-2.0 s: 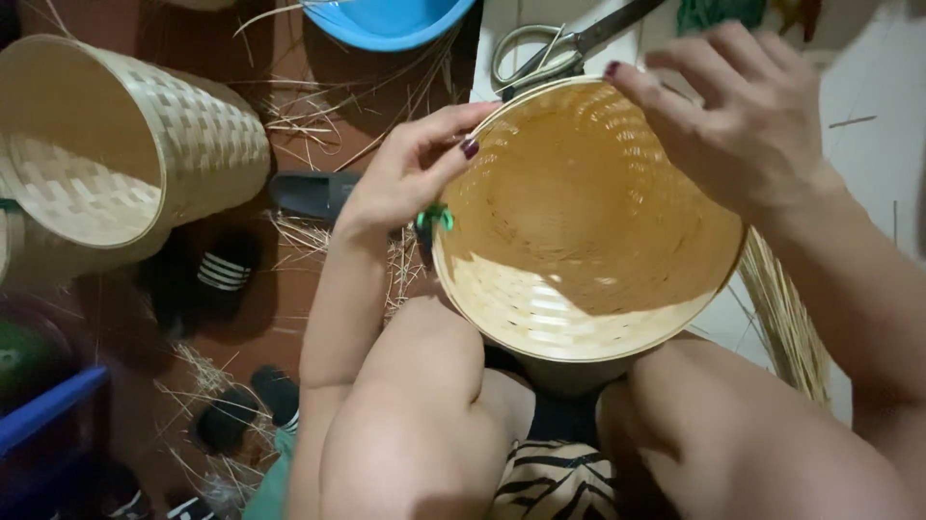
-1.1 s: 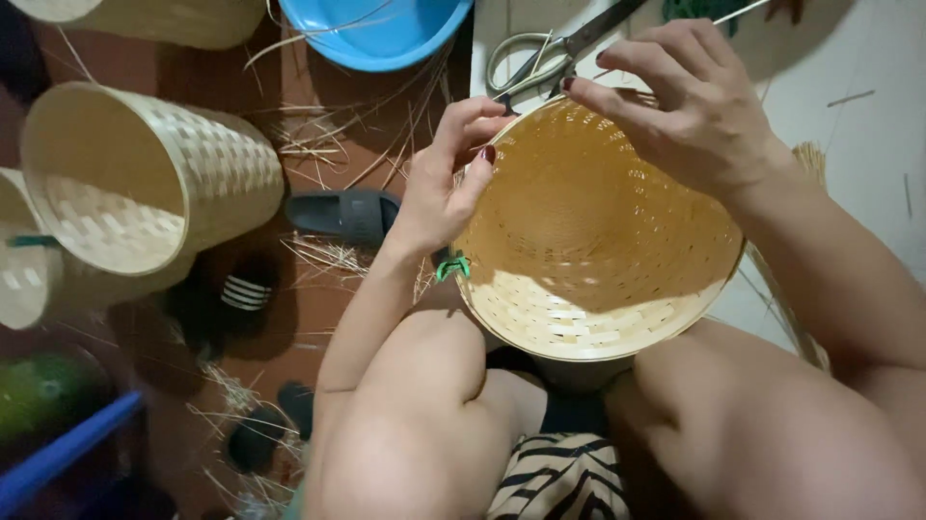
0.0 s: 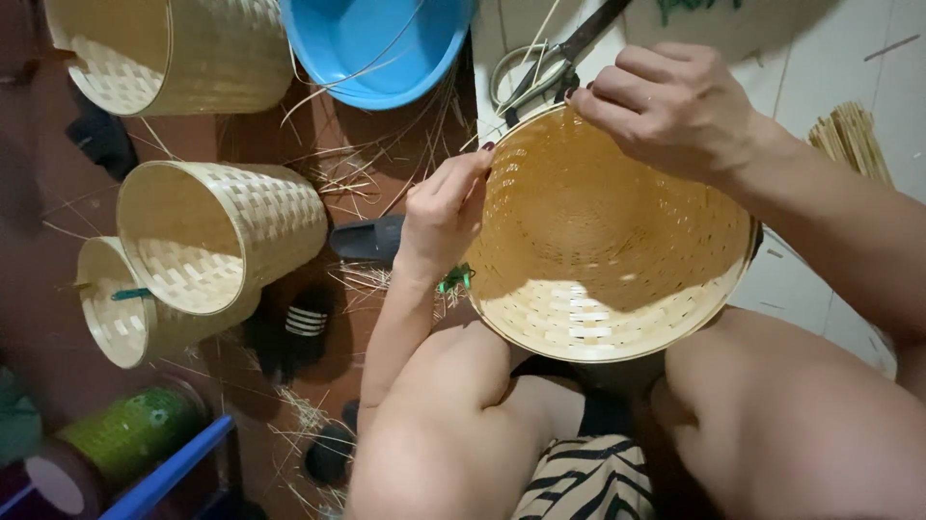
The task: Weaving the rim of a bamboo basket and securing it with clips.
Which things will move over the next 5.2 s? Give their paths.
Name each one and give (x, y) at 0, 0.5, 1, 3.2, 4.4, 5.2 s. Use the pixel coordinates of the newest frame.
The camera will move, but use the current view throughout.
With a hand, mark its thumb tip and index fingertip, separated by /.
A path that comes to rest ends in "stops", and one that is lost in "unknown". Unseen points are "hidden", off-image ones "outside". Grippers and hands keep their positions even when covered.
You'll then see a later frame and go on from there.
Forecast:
woven bamboo basket: (608, 231) (599, 241) (599, 240) (522, 266) (561, 252) (573, 224)
thin bamboo strip: (538, 113) (536, 46) (534, 71) outside (520, 134) (520, 107)
left hand: (479, 176)/(483, 153) (481, 183)/(488, 160) (482, 185)/(482, 151) (427, 199)/(426, 180) (451, 208)/(457, 180) (461, 207)/(465, 141)
right hand: (607, 104)/(587, 96) (583, 113)/(532, 79) (603, 110)/(531, 117) outside (597, 139)/(556, 126) (587, 89)/(566, 93)

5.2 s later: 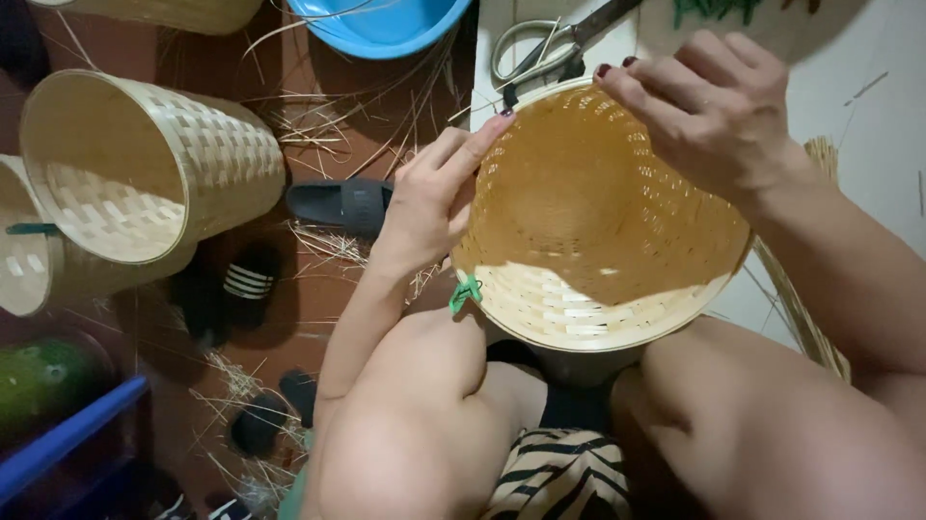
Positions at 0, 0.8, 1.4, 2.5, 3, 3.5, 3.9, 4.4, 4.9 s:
woven bamboo basket: (600, 217) (599, 216) (620, 218) hidden hidden (817, 166) (655, 166) (600, 199) (597, 197)
teal-green plastic clip: hidden hidden hidden hidden hidden hidden (401, 15) (527, 54) (456, 188)
thin bamboo strip: (564, 85) (583, 70) (594, 79) hidden hidden hidden outside (764, 45) outside
left hand: (480, 185)/(504, 114) (467, 186)/(512, 107) (489, 193)/(520, 105) (486, 82)/(503, 31) (608, 17)/outside (622, 48)/(638, 25) (385, 15)/outside (508, 71)/(549, 15) (489, 100)/(506, 21)
right hand: (636, 77)/(614, 78) (669, 77)/(631, 78) (681, 86)/(655, 89) unknown

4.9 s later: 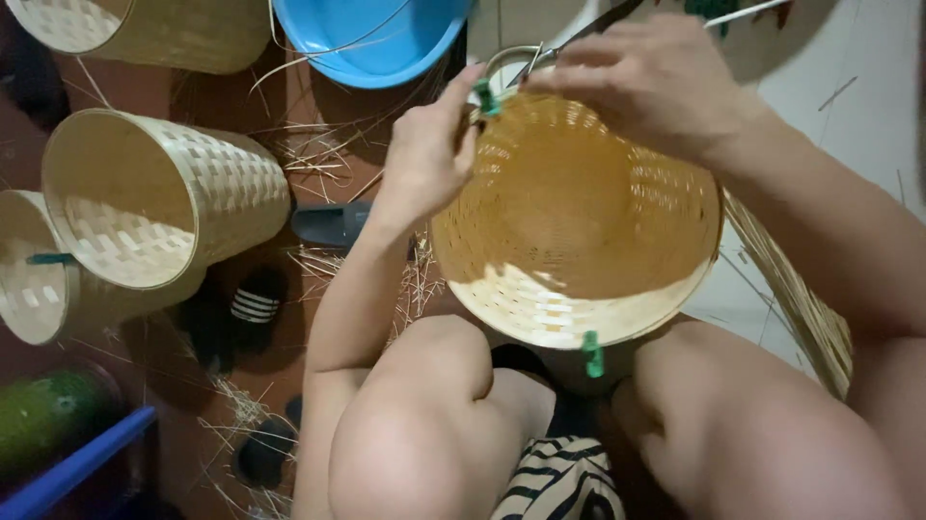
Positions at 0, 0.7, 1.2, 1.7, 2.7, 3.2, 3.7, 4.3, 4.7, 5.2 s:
woven bamboo basket: (576, 214) (576, 210) (597, 222) (589, 226) (583, 228) (581, 233) (606, 206) (600, 220) stops
thin bamboo strip: (731, 17) (614, 64) (548, 89) (587, 89) (573, 103) (577, 113) (572, 71) (552, 109) (569, 100) (569, 101)
left hand: (472, 129)/(484, 60) (478, 105)/(503, 78) (484, 156)/(501, 125) (487, 154)/(501, 117) (516, 122)/(545, 108) (527, 124)/(562, 114) (543, 98)/(572, 85) (512, 132)/(539, 112) (516, 128)/(543, 104) (510, 132)/(543, 103)
right hand: (588, 95)/(538, 83) (541, 82)/(494, 79) (645, 55)/(604, 56) (681, 76)/(638, 87) (629, 116)/(601, 108) (631, 120)/(609, 115) (644, 72)/(612, 67) (590, 102)/(573, 100) (595, 104)/(560, 105) (629, 112)/(586, 100)

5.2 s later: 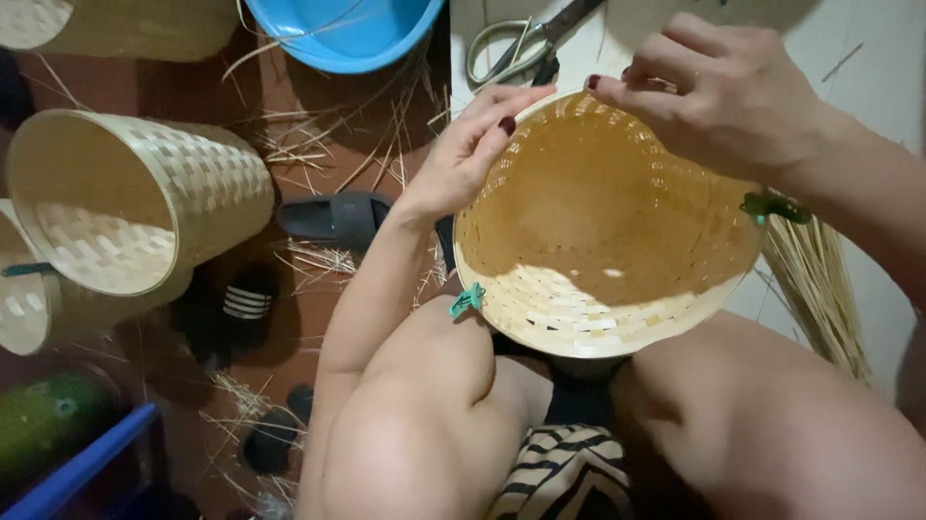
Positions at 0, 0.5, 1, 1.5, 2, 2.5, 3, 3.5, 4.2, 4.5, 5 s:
woven bamboo basket: (608, 222) (606, 224) (596, 223) (593, 227) (575, 210) (569, 234) stops
green plastic clip: (774, 208) (774, 208) hidden hidden hidden hidden hidden hidden hidden (630, 123) hidden
thin bamboo strip: (572, 91) (584, 90) (659, 46) (546, 102) (502, 82) (540, 109) (537, 107) (566, 107) (569, 95) (580, 101) (566, 102)
left hand: (509, 126)/(543, 93) (526, 121)/(557, 100) (478, 139)/(494, 100) (503, 126)/(530, 101) (454, 141)/(476, 112) (488, 132)/(511, 114) (510, 123)/(528, 100) (501, 131)/(537, 95) (498, 133)/(545, 102) (497, 138)/(546, 109) (488, 148)/(543, 108)
right hand: (637, 102)/(591, 91) (676, 107)/(623, 84) (566, 126)/(526, 104) (612, 118)/(574, 87) (575, 95)/(545, 64) (572, 112)/(582, 105) (588, 113)/(588, 113) (597, 107)/(594, 107) (598, 106)/(605, 113) (605, 134)/(622, 84) (595, 117)/(607, 106)

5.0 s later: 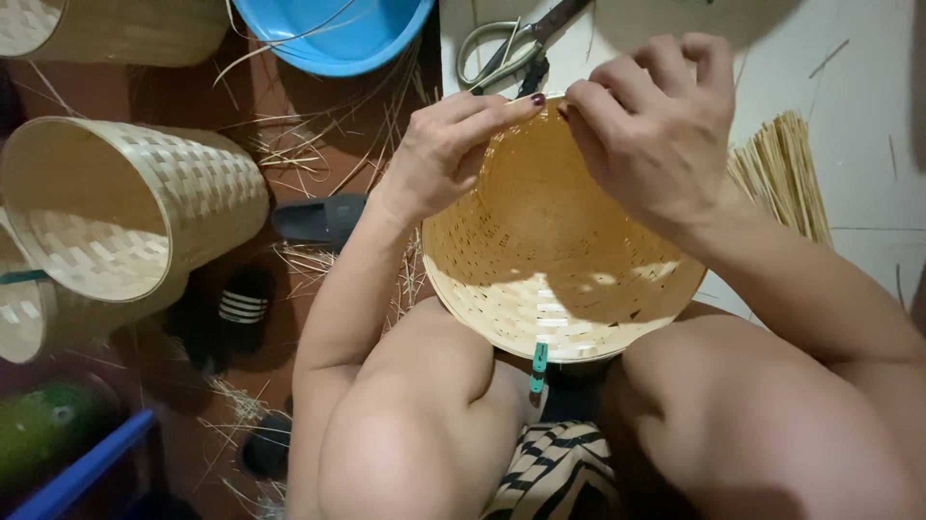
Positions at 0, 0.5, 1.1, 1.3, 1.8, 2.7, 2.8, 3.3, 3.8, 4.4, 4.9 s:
green plastic clip: hidden hidden hidden hidden (613, 94) (528, 103) (526, 104) (535, 100) stops
thin bamboo strip: (554, 95) (520, 100) (525, 101) (535, 100) (543, 95) hidden hidden hidden hidden hidden hidden
left hand: (478, 144)/(531, 102) (485, 120)/(492, 99) (484, 129)/(507, 98) (482, 134)/(510, 109) (488, 129)/(511, 107) (485, 132)/(512, 111) stops
right hand: (583, 109)/(594, 98) (561, 106)/(570, 98) (558, 102)/(556, 101) (565, 128)/(565, 104) (590, 113)/(575, 97) (548, 111)/(538, 84) (545, 113)/(535, 84) (552, 134)/(548, 75) (577, 102)/(596, 97) (562, 122)/(586, 108) (581, 86)/(554, 73)

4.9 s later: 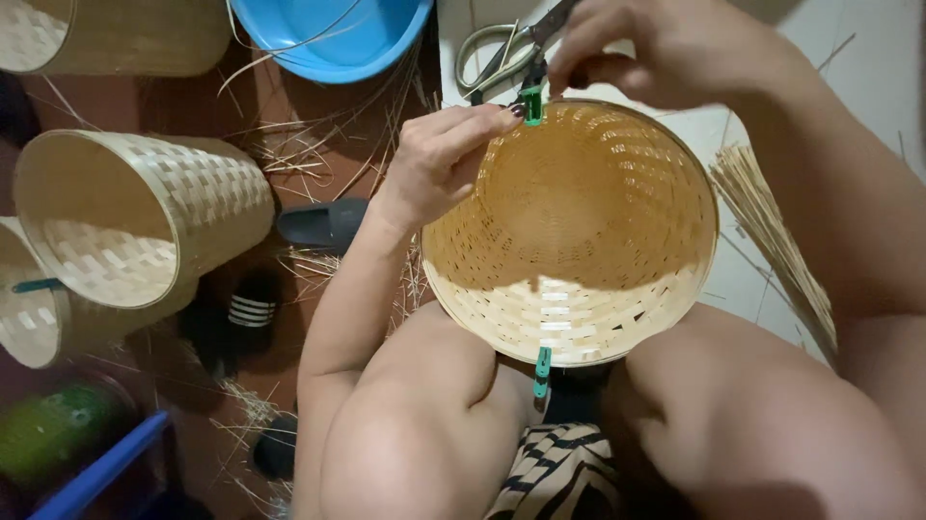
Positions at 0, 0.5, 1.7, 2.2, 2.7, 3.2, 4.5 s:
woven bamboo basket: (570, 233) (566, 230) (573, 235) (574, 227) (571, 213) (569, 220) (565, 221)
green plastic clip: (531, 105) (531, 105) (531, 105) (531, 105) (531, 105) (531, 105) (556, 86)
left hand: (488, 138)/(511, 118) (487, 140)/(509, 116) (494, 142)/(513, 118) (471, 175)/(480, 107) (452, 151)/(455, 101) (478, 113)/(486, 95) (482, 133)/(529, 87)
right hand: (579, 85)/(552, 74) (573, 118)/(562, 84) (583, 130)/(572, 120) (638, 128)/(614, 87) (607, 91)/(603, 72) (604, 103)/(594, 97) (554, 109)/(559, 64)

